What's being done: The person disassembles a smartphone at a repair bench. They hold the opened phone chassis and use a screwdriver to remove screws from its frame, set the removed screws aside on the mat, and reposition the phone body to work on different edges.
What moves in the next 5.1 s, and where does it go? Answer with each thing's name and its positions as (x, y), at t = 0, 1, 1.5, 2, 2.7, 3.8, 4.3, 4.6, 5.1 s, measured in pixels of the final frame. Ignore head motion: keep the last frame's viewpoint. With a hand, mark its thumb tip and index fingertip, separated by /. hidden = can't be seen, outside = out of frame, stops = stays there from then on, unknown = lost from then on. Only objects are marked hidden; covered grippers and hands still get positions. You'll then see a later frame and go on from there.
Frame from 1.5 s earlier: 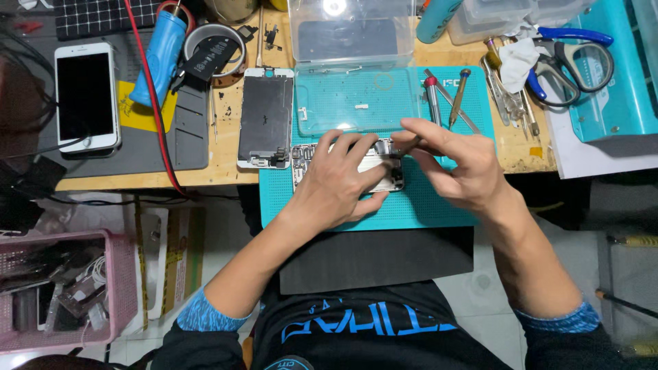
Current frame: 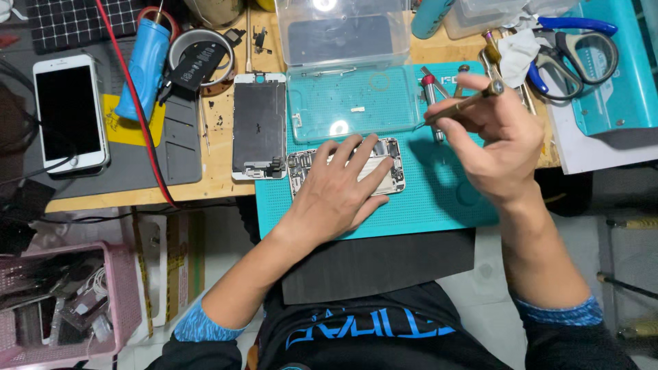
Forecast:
brass precision screwdriver: (461, 106) (444, 56) (433, 50) (414, 57) (443, 65) (437, 94) (442, 94) (442, 102) (451, 123)
left hand: (386, 199)/(388, 158) (341, 122)/(337, 128) (341, 122)/(333, 132) (340, 124)/(332, 131) (382, 109)/(373, 96) (375, 128)/(374, 119) (374, 126)/(374, 118) (377, 128)/(376, 122) (383, 170)/(381, 126)
right hand: (447, 124)/(471, 81) (428, 66)/(433, 51) (419, 61)/(425, 48) (398, 70)/(403, 55) (428, 78)/(439, 62) (418, 108)/(435, 78) (420, 107)/(436, 80) (421, 115)/(437, 91) (432, 138)/(450, 109)

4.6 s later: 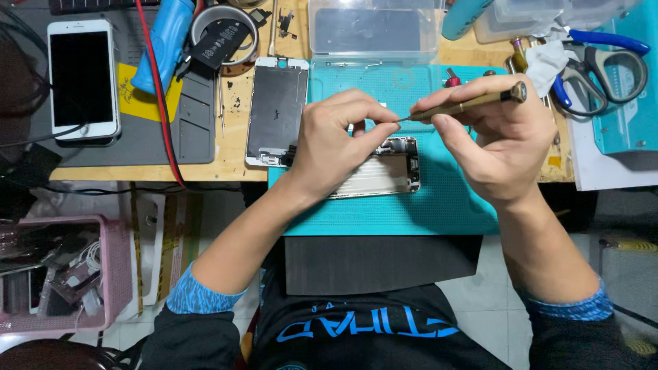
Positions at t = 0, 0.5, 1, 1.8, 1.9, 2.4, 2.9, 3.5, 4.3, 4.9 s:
brass precision screwdriver: (465, 106) (470, 128) (444, 153) (432, 152) (431, 149) (433, 146) (429, 145) (432, 147) (442, 145) (448, 65)
left hand: (393, 125)/(393, 119) (394, 169)/(398, 124) (396, 184)/(401, 159) (393, 185)/(396, 163) (392, 184)/(395, 162) (394, 185)/(395, 163) (404, 184)/(407, 154) (411, 167)/(405, 158) (395, 196)/(394, 142) (359, 130)/(354, 102)
right hand: (441, 116)/(461, 94) (448, 141)/(471, 114) (434, 158)/(458, 120) (420, 158)/(431, 118) (420, 159)/(431, 120) (422, 150)/(427, 123) (424, 151)/(424, 123) (426, 152)/(425, 123) (430, 155)/(455, 104) (436, 73)/(441, 65)

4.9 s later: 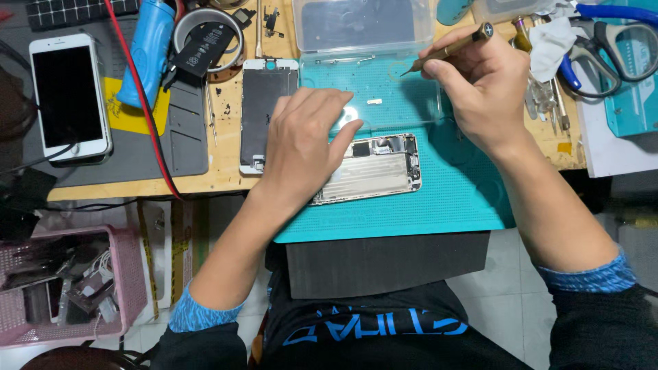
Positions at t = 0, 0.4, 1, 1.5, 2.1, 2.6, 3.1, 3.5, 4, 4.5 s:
brass precision screwdriver: (446, 51) (453, 48) (477, 53) (472, 90) (485, 81) (469, 122) (466, 124) (463, 124) (462, 120) (448, 121)
left hand: (357, 127)/(349, 98) (362, 120)/(358, 97) (378, 119)/(370, 94) (397, 145)/(390, 138) (372, 124)/(371, 118) (383, 133)/(380, 129) (385, 136)/(384, 131) (384, 136)/(381, 130) (388, 152)/(380, 115) (408, 191)/(401, 142)
right hand: (434, 62)/(439, 52) (435, 56)/(446, 44) (455, 61)/(468, 50) (458, 98)/(463, 97) (461, 88)/(477, 77) (442, 128)/(466, 108) (437, 132)/(460, 112) (436, 132)/(456, 115) (436, 126)/(456, 108) (436, 127)/(466, 82)

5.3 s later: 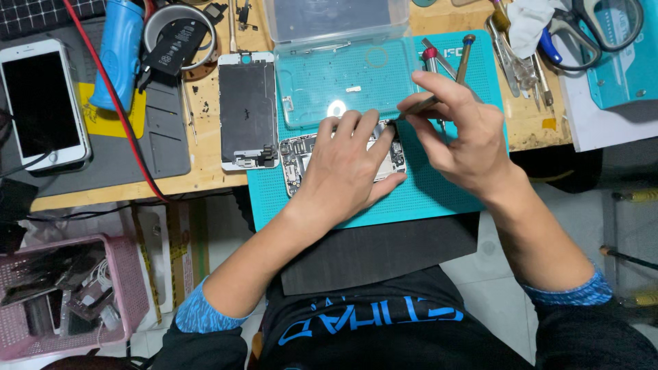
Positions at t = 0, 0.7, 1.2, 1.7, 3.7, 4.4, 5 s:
brass precision screwdriver: (417, 108) (411, 98) (443, 98) (433, 102) (457, 123) stops
left hand: (400, 180)/(388, 129) (399, 176)/(386, 130) (395, 171)/(384, 129) (387, 155)/(382, 127) (389, 147)/(382, 142) stops
right hand: (413, 114)/(420, 73) (404, 107)/(404, 68) (429, 111)/(466, 59) (423, 111)/(453, 63) (437, 131)/(500, 71) (438, 131)/(502, 76) (438, 132)/(503, 77)

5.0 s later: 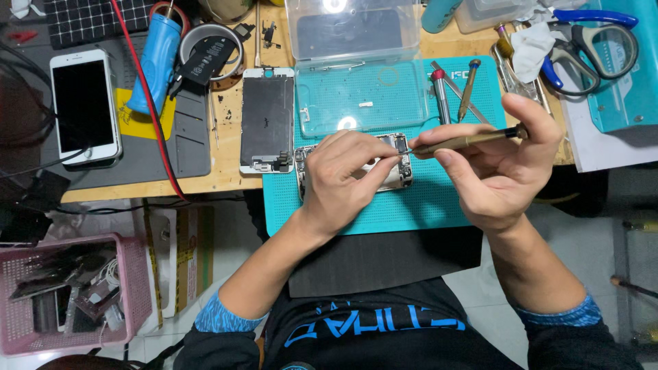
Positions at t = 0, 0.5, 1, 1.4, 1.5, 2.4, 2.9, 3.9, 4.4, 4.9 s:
brass precision screwdriver: (465, 142) (461, 143) (439, 120) (435, 121) (435, 121) (424, 109) (425, 106) (422, 112) stops
left hand: (395, 159)/(392, 154) (393, 158)/(390, 152) (404, 190)/(396, 141) (403, 195)/(396, 145) (403, 195)/(396, 145) (404, 190)/(396, 141) (406, 187)/(395, 141) (404, 188)/(395, 141) (403, 188)/(395, 140) (401, 190)/(391, 145)
right hand: (444, 147)/(506, 97) (441, 148)/(504, 96) (429, 126)/(460, 82) (425, 128)/(453, 85) (425, 127)/(450, 83) (415, 121)/(422, 75) (422, 116)/(423, 76) (419, 111)/(421, 83) (417, 120)/(412, 86) (418, 123)/(424, 70)

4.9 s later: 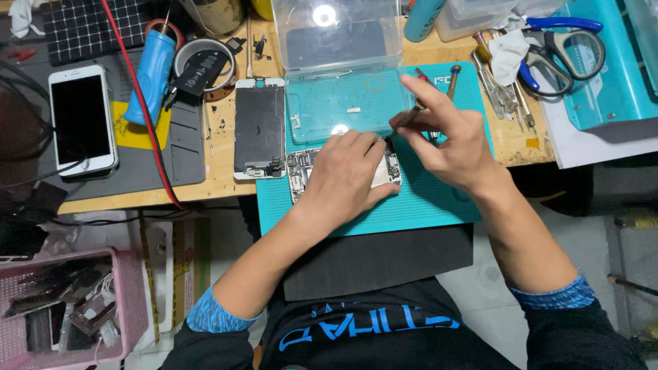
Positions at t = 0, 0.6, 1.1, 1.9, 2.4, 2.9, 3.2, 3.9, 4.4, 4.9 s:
brass precision screwdriver: (407, 118) (437, 69) (396, 53) (441, 101) (450, 88) (441, 73) (435, 78) (434, 81) (441, 87) (447, 101)
left hand: (394, 193)/(382, 149) (366, 152)/(353, 136) (340, 139)/(339, 131) (374, 152)/(366, 130) (365, 130)/(361, 126) (359, 129)/(353, 128) (345, 111)/(344, 117) (349, 105)/(344, 102) (370, 134)/(364, 114) (379, 145)/(375, 139)
right hand: (406, 128)/(409, 76) (424, 82)/(436, 69) (390, 71)/(398, 55) (431, 108)/(447, 87) (434, 98)/(454, 76) (426, 84)/(438, 67) (422, 88)/(433, 74) (419, 91)/(430, 80) (427, 98)/(443, 76) (433, 113)/(451, 96)

